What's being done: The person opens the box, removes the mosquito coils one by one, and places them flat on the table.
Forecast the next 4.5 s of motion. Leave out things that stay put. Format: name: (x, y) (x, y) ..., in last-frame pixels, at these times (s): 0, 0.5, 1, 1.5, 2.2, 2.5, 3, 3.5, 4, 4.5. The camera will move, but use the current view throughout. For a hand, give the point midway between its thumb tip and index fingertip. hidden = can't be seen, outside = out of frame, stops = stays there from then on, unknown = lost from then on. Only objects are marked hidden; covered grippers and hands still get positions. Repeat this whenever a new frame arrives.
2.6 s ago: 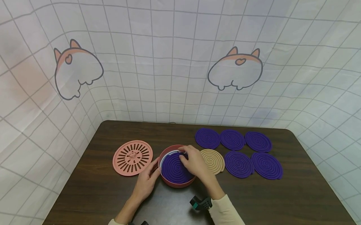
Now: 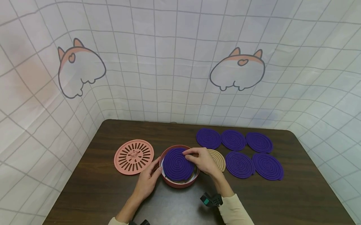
purple mosquito coil: (178, 164) (179, 162) (180, 162) (184, 162) (197, 165) (203, 167) (215, 170) (220, 180) (218, 191) (216, 195)
right hand: (184, 154) (185, 153) (188, 153) (193, 154) (206, 158) (211, 159) (223, 163) (227, 172) (225, 181) (223, 185)

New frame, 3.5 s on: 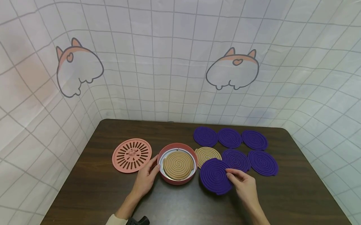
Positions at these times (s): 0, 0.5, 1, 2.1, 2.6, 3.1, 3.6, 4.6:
purple mosquito coil: (217, 176) (215, 186) (213, 191) (213, 191) (213, 191) stops
right hand: (224, 169) (222, 178) (220, 182) (222, 184) (221, 183) (219, 172) (208, 160) (185, 153)

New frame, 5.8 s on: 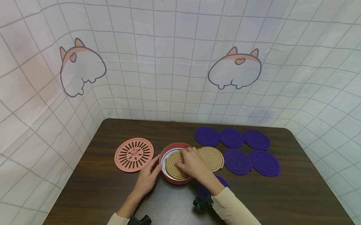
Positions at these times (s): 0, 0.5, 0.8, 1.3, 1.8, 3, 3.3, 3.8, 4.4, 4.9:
right hand: (178, 156) (177, 156) (176, 156) (177, 155) (179, 153) (178, 152) (174, 152) (176, 152) (173, 153) (166, 164)

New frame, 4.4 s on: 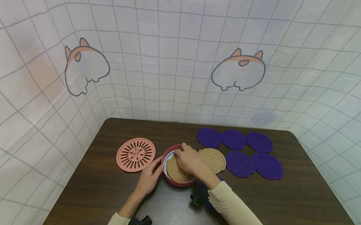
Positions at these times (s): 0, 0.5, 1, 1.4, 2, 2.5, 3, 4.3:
tan mosquito coil: (182, 168) (181, 168) (182, 168) (182, 168) (183, 167) (184, 166) (183, 165) (193, 157)
right hand: (175, 153) (167, 164) (168, 161) (174, 153) (181, 150) (186, 155) (186, 155) (200, 151)

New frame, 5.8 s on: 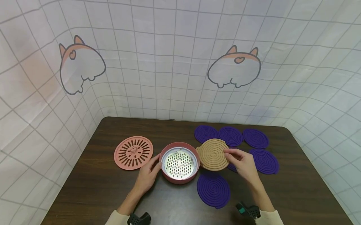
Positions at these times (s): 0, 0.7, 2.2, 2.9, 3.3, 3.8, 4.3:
tan mosquito coil: (214, 154) (231, 162) (250, 187) (247, 191) stops
right hand: (222, 151) (239, 159) (258, 183) (255, 187) (255, 187) (254, 187) (249, 178)

